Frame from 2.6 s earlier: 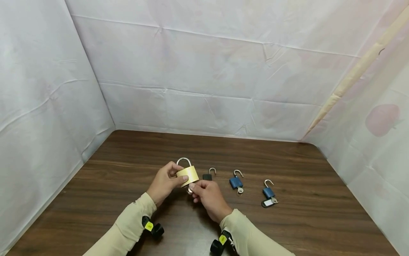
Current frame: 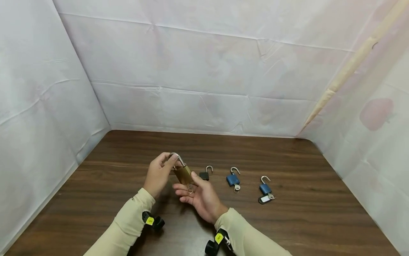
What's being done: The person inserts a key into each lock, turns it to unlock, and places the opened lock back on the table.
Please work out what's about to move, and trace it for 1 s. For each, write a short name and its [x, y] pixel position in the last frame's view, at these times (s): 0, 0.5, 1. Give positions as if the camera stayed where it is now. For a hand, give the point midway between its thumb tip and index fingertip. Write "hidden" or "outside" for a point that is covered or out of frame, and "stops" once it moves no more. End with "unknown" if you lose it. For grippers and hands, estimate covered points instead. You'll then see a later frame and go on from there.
large brass padlock: [183, 174] [184, 179] [176, 183]
silver keys of the brass padlock: [190, 188] [186, 190] [183, 192]
right hand: [185, 175] [185, 180] [182, 184]

